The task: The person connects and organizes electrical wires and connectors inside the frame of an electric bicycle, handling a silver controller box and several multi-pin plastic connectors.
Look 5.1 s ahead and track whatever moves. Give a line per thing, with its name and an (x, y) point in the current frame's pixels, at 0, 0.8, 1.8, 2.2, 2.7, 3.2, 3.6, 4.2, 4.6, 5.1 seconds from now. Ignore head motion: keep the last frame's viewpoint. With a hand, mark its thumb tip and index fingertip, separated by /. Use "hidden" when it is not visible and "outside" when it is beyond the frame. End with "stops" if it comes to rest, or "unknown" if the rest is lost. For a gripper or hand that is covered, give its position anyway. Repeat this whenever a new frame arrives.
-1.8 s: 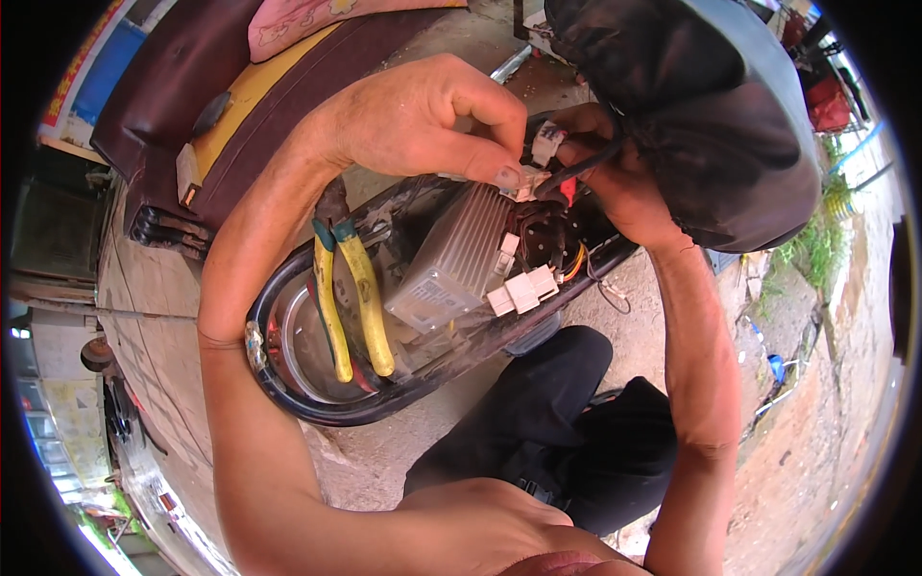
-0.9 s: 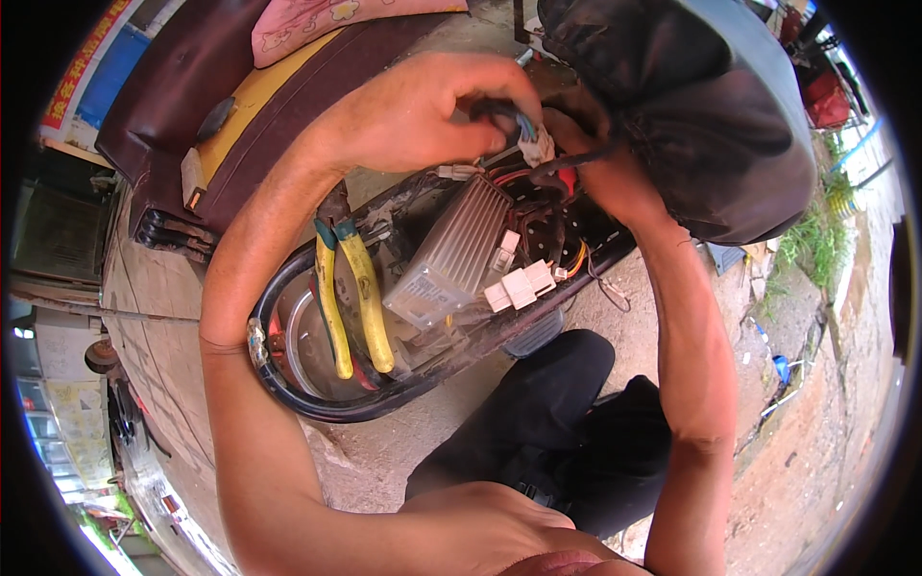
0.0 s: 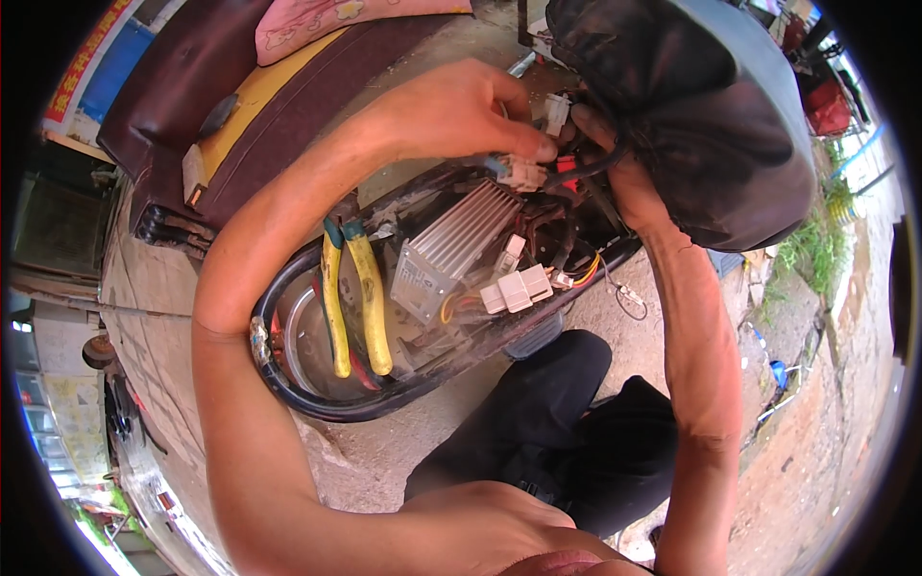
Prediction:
wire harness with white plastic connectors: (542, 199) (539, 197) (537, 197) (543, 202) (544, 209) (541, 195) (547, 194) (560, 216) (556, 211) (562, 215)
left hand: (531, 145)/(513, 143) (532, 146)/(526, 146) (534, 157)/(535, 132) (537, 165)/(541, 136) (551, 171)/(554, 141) (539, 143)/(537, 119) (535, 137)/(539, 125) (508, 220)/(511, 202) (520, 175)/(486, 146) (532, 173)/(491, 151)
right hand: (585, 119)/(573, 97) (557, 136)/(554, 103) (556, 152)/(557, 135) (570, 156)/(563, 120) (572, 175)/(568, 126) (557, 143)/(557, 119) (571, 184)/(583, 157) (585, 134)/(589, 124) (614, 145)/(607, 135) (613, 169)/(618, 155)

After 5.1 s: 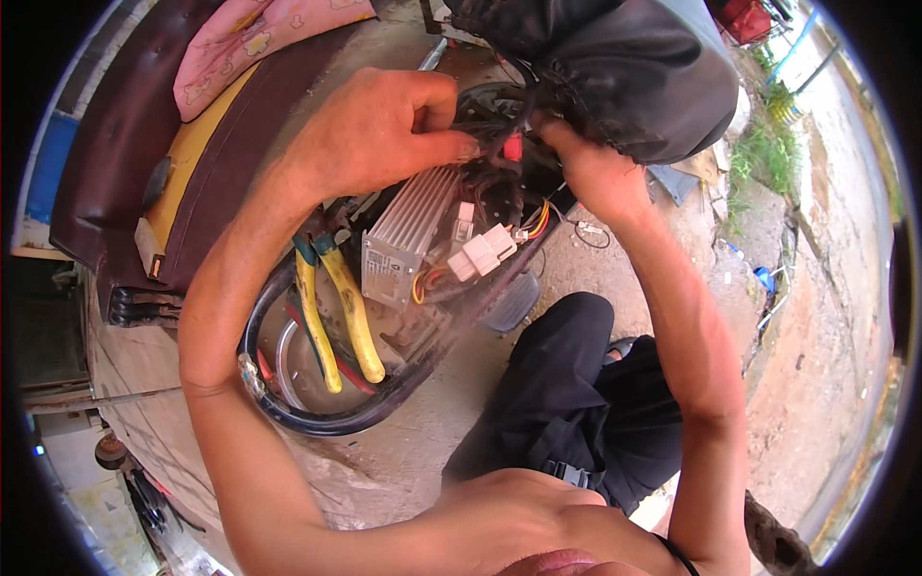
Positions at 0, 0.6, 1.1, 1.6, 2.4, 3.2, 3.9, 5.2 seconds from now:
silver finned controller box: (409, 235) (409, 235) (409, 235) (409, 235) (409, 235) (543, 188) (612, 234) (549, 347)
wire harness with white plastic connectors: (497, 176) (480, 159) (487, 167) (489, 160) (469, 175) (497, 119) (524, 172) (569, 206)
left hand: (457, 144)/(412, 135) (452, 84)/(430, 90) (458, 85)/(442, 92) (448, 125)/(454, 95) (441, 88)/(434, 80) (449, 64)/(444, 79) (488, 146)/(468, 124) (522, 312)/(558, 283)
right hand: (533, 120)/(535, 107) (479, 152)/(502, 134) (516, 159)/(516, 150) (515, 129)/(502, 129) (495, 197)/(488, 124) (571, 251)/(614, 192) (628, 277)/(644, 215) (598, 295)/(518, 315)

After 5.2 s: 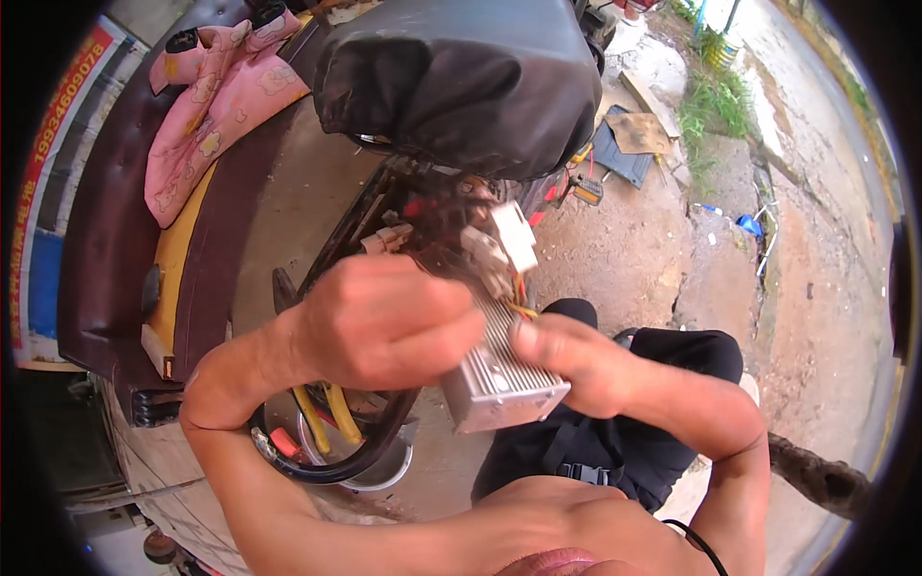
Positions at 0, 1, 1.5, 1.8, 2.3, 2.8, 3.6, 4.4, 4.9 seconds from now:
silver finned controller box: (498, 369) (549, 298) (530, 305) (531, 303) (515, 313) (507, 309) stops
wire harness with white plastic connectors: (475, 245) (404, 200) (401, 242) (409, 258) (422, 274) (432, 253) (421, 219) (448, 229) (466, 229)
left hand: (458, 346)/(471, 317) (377, 208)/(371, 181) (374, 245)/(384, 202) (391, 259)/(405, 213) (402, 270)/(414, 246) (386, 265)/(406, 228) (380, 236)/(393, 190) (394, 259)/(395, 211) (400, 270)/(417, 212)
right hand: (518, 316)/(469, 347) (562, 316)/(546, 275) (530, 288)/(516, 226) (506, 254)/(503, 237) (533, 275)/(508, 257) (580, 225)/(559, 232) (555, 197)/(521, 210) (549, 188)/(530, 201) (541, 191)/(526, 204)

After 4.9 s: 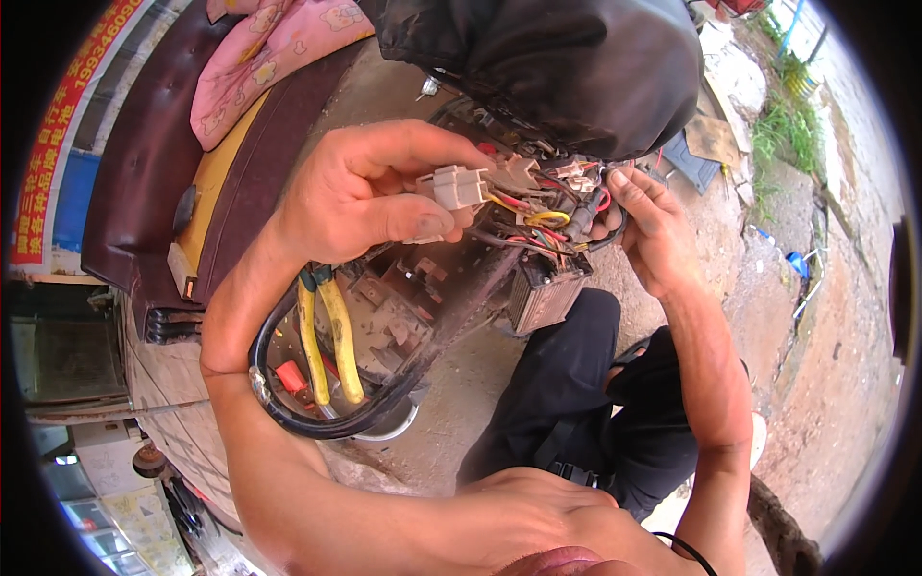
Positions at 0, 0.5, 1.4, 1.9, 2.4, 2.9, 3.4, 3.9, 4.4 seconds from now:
silver finned controller box: (546, 291) hidden hidden (580, 316) (568, 313) (557, 311) (580, 277) (573, 278) (566, 281)
wire harness with white plastic connectors: (526, 194) (520, 229) (550, 253) (546, 258) (543, 256) (565, 239) (580, 225) (568, 204) (565, 212)
left hand: (443, 227)/(474, 164) (491, 275)/(504, 197) (505, 310)/(520, 291) (501, 316)/(502, 302) (500, 308)/(500, 290) (470, 286)/(473, 263) (495, 315)/(497, 234) (462, 139)/(471, 195) (433, 269)/(447, 228)
right hand: (614, 171)/(594, 182) (554, 272)/(560, 185) (557, 316)/(576, 292) (551, 318)/(570, 295) (534, 319)/(564, 299) (607, 285)/(633, 263) (635, 262)/(649, 224) (699, 185)/(677, 163) (689, 221)/(685, 191)

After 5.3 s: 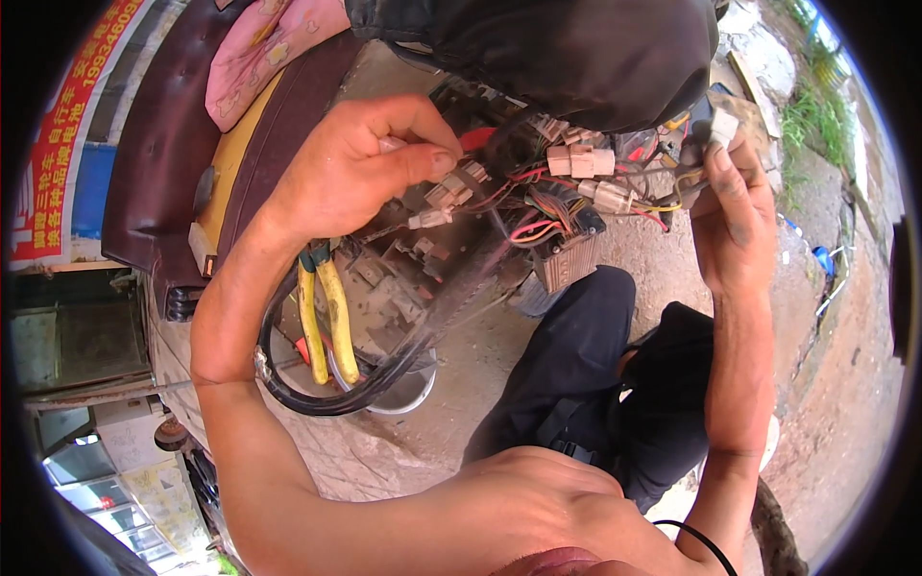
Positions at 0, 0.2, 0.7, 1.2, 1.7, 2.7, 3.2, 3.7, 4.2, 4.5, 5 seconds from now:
silver finned controller box: (566, 259) hidden hidden hidden hidden (538, 265) (553, 281) (537, 265) (576, 279) (599, 290) (646, 298)
wire harness with white plastic connectors: (562, 180) (570, 194) (540, 177) (504, 168) (513, 164) (563, 185) (579, 188) (556, 162) (471, 112) (475, 116) (481, 106)
left hand: (441, 169)/(445, 163) (465, 204)/(460, 196) (471, 228)/(474, 204) (441, 183)/(440, 168) (451, 179)/(447, 170) (464, 193)/(468, 160) (513, 209)/(545, 186) (472, 161)/(482, 140) (398, 97)/(423, 80) (401, 91)/(429, 63) (412, 82)/(434, 73)
right hand: (717, 149)/(695, 128) (688, 184)/(687, 144) (544, 289)/(543, 258) (517, 261)/(522, 223) (555, 236)/(553, 210) (644, 244)/(653, 223) (656, 253)/(654, 222) (594, 295)/(610, 180) (646, 258)/(626, 273) (696, 213)/(669, 272) (770, 212)/(719, 265)

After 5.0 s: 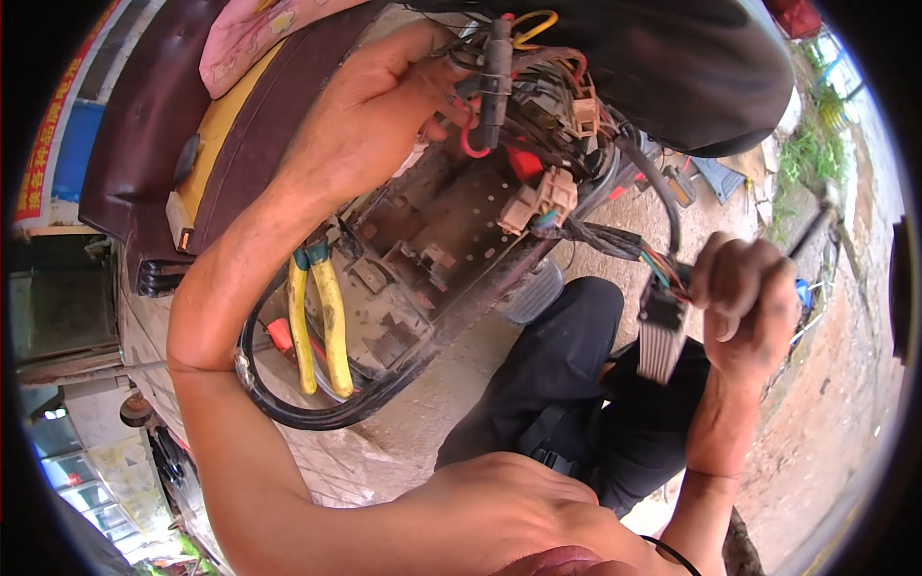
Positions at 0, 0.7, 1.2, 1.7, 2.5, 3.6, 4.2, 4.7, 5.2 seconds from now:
silver finned controller box: (661, 334) (628, 300) (606, 279) hidden hidden hidden (604, 276) (618, 277) (618, 273)
wire harness with white plastic connectors: (526, 115) (538, 115) (541, 111) (545, 139) (560, 167) (547, 175) (519, 154) (506, 160) (511, 161)
left hand: (444, 72)/(467, 66) (446, 97)/(473, 51) (449, 95)/(477, 63) (455, 101)/(448, 106) (486, 224)/(527, 182) (510, 231)/(516, 194) (474, 210)/(495, 178) (449, 214)/(482, 168) (464, 222)/(491, 184)
right hand: (790, 272)/(732, 310) (565, 222)/(594, 192) (635, 220)/(598, 187) (593, 277)/(595, 207) (602, 255)/(600, 194) (577, 291)/(568, 217) (649, 202)/(631, 161) (653, 220)/(633, 180) (647, 233)/(629, 193)

